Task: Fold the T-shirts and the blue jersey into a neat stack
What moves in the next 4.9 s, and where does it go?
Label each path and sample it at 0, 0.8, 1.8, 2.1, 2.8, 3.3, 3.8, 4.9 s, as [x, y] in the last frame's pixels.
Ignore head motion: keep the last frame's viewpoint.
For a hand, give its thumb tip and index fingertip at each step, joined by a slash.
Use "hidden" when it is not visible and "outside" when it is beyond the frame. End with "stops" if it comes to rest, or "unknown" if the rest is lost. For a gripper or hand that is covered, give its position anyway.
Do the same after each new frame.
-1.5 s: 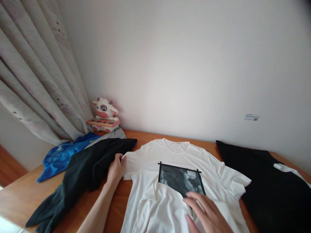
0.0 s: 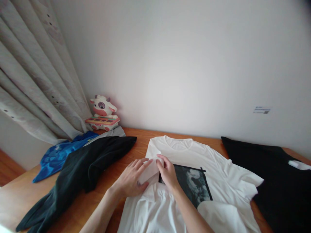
white T-shirt with dark print: [182, 188] [182, 187] [181, 187] [181, 188] [182, 187] [180, 185] [179, 183] [175, 183]
left hand: [145, 181]/[153, 161] [152, 186]/[154, 177] [147, 172]/[147, 175] [147, 170]/[149, 171] [149, 162]/[154, 157] [158, 148]/[157, 144] [159, 148]/[156, 141] [155, 166]/[155, 157]
right hand: [157, 159]/[156, 156] [167, 158]/[168, 156] [170, 163]/[169, 157] [169, 166]/[164, 158] [153, 169]/[152, 169] [146, 179]/[149, 180] [146, 177]/[147, 176] [164, 152]/[158, 165]

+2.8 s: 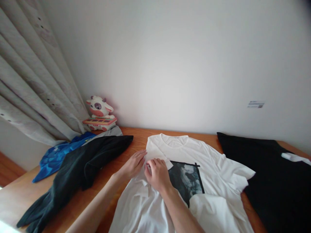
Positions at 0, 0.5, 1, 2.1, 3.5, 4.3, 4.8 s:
white T-shirt with dark print: [175, 183] [175, 180] [175, 178] [168, 178] stops
left hand: [143, 160]/[149, 154] [154, 146]/[153, 142] [154, 146]/[152, 139] [150, 164]/[151, 155] [146, 179]/[150, 173] [145, 173]/[149, 172] [146, 165]/[149, 163]
right hand: [147, 166]/[147, 166] [140, 176]/[144, 176] [140, 174]/[142, 173] [157, 149]/[152, 162] [165, 168]/[164, 164] [166, 168]/[165, 161] [161, 169]/[162, 161]

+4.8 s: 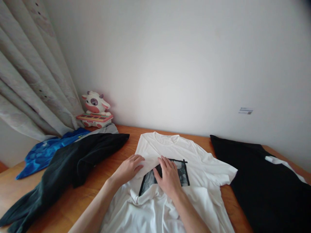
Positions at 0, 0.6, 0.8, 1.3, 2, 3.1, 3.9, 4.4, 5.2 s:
left hand: [142, 163]/[145, 161] [151, 147]/[150, 143] [151, 147]/[150, 142] [154, 147]/[155, 145] unknown
right hand: [156, 168]/[157, 160] [146, 179]/[144, 174] [133, 199]/[134, 185] [138, 186]/[141, 190] [178, 166]/[175, 164] [225, 163]/[226, 163] [195, 172]/[200, 164] [205, 184]/[203, 174] [199, 188]/[203, 188]

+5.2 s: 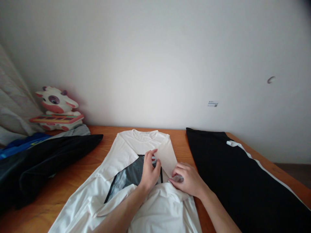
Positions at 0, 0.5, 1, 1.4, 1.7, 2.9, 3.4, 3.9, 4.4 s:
left hand: [157, 160]/[157, 151] [155, 162]/[156, 154] [170, 175]/[175, 171] [172, 180]/[167, 163] [172, 181]/[167, 162] [153, 162]/[153, 155] [153, 162]/[155, 154] [141, 151]/[138, 146] [132, 148]/[133, 146]
right hand: [171, 180]/[174, 179] [167, 185]/[174, 179] [171, 177]/[184, 188] [179, 162]/[177, 159] [168, 150]/[165, 144] [159, 145]/[163, 140] [161, 144]/[161, 148] [152, 149]/[155, 155] [151, 149]/[154, 156]

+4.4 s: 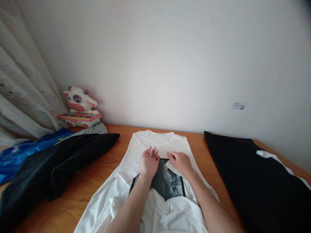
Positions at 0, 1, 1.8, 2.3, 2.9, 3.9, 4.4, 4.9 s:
left hand: [150, 150]/[150, 148] [149, 142]/[150, 144] [145, 155]/[142, 148] [149, 151]/[145, 147] [146, 149]/[144, 150] [118, 166]/[113, 173] [120, 169]/[123, 166] [111, 159]/[111, 160]
right hand: [168, 152]/[171, 160] [191, 148]/[186, 159] [171, 159]/[176, 151] unknown

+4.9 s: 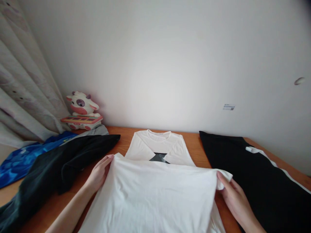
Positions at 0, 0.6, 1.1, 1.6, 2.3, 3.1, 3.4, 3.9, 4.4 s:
left hand: [115, 156]/[114, 158] [115, 161]/[114, 157] [108, 155]/[105, 149] [106, 158]/[102, 157] [112, 165]/[112, 164] [115, 162]/[114, 161] [114, 161]/[112, 159] [118, 157]/[116, 152] [112, 173]/[106, 178]
right hand: [218, 174]/[213, 172] [208, 165]/[204, 165] [217, 165]/[212, 160] [214, 168]/[213, 168] [211, 169]/[210, 167] [209, 169]/[208, 168] [210, 173]/[210, 175] [207, 168]/[203, 162] [208, 186]/[213, 194]

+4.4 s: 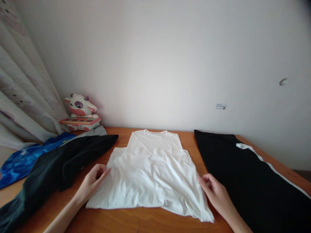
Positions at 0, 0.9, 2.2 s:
white T-shirt with dark print: [153, 171] [153, 173] [157, 189]
left hand: [111, 170]/[105, 175] [84, 193]/[85, 193] [102, 184]/[99, 182]
right hand: [199, 179]/[203, 186] [223, 210]/[222, 218] [220, 196]/[221, 201]

